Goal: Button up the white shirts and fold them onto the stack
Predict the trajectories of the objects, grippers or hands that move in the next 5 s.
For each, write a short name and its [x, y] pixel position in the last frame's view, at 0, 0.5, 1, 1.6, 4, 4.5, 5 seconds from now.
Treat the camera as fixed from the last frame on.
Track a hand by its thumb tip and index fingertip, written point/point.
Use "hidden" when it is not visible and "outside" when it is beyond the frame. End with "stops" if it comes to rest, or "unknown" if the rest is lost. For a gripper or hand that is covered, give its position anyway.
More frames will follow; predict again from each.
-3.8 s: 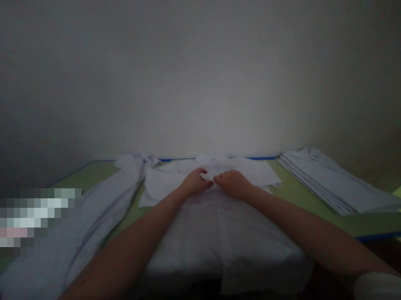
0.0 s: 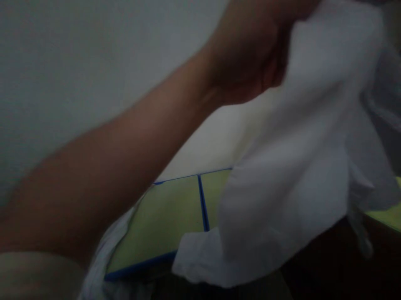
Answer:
white collared shirt: hidden [247, 180] [202, 208] [226, 195] [216, 185] [223, 186] [225, 188]

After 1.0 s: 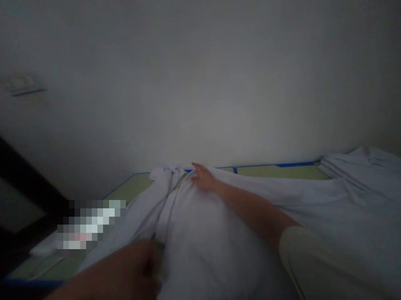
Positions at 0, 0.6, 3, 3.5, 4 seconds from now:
white collared shirt: [235, 238] [277, 232] [258, 201] [271, 213] [276, 218]
left hand: [155, 281]/[150, 271] [228, 221]/[227, 198] [200, 163]/[200, 163] [198, 192]/[200, 188] [195, 204]/[203, 196]
right hand: [193, 178]/[192, 165] [345, 228]/[333, 196] [300, 141]/[298, 139] [339, 163]/[337, 162] [357, 164]/[350, 163]

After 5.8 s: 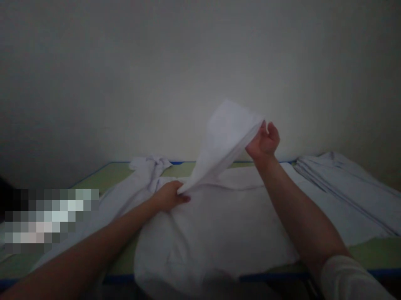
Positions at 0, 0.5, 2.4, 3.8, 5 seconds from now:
white collared shirt: [222, 225] [225, 227] [242, 208] [245, 203] [258, 197]
left hand: [188, 199]/[187, 191] [186, 196]/[188, 191] [198, 169]/[191, 171] [200, 166]/[199, 165] [234, 171]/[229, 161]

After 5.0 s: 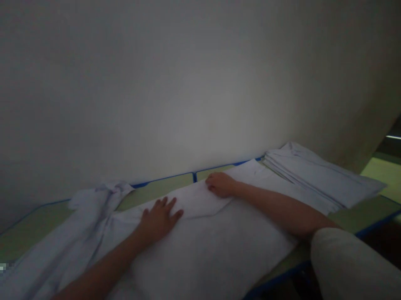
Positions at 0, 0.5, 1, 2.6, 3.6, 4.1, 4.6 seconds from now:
white collared shirt: [213, 238] [220, 233] [218, 237] [210, 218] [210, 255] [215, 220] [206, 223]
left hand: [181, 212]/[176, 199] [180, 215]/[177, 199] [172, 210]/[172, 200] [168, 194]/[163, 186] outside unknown
right hand: [211, 189]/[209, 185] [266, 176]/[256, 169] unknown

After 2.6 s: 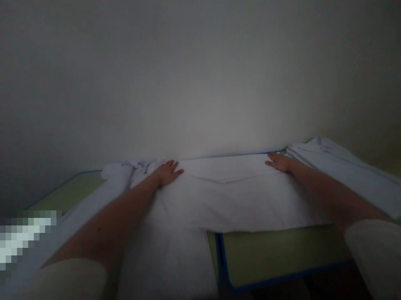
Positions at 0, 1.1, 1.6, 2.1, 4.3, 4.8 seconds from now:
white collared shirt: [222, 196] [228, 228] [229, 198] [223, 200] [228, 206] [227, 204]
left hand: [183, 171]/[178, 163] outside unknown
right hand: [266, 162]/[268, 155] [399, 277]/[375, 261] [310, 181]/[308, 180] [266, 195]/[265, 188] [317, 206]/[308, 208] [289, 194]/[282, 190]

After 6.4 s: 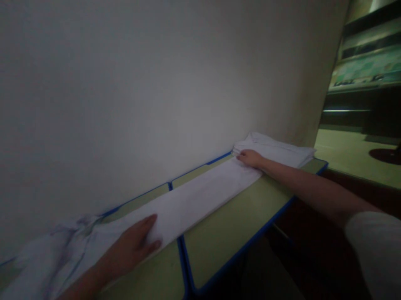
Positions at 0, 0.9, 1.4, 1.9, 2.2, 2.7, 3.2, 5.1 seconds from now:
white collared shirt: [185, 206] [221, 183] [209, 193] [189, 205] [181, 206] [187, 222] [187, 240] [183, 224]
right hand: [236, 160]/[241, 159] [252, 158]/[251, 156] [208, 153]/[207, 150] [146, 251]/[148, 253] [176, 246]/[180, 243] [227, 222]/[222, 220] [243, 267]/[227, 251] [194, 166]/[194, 164]

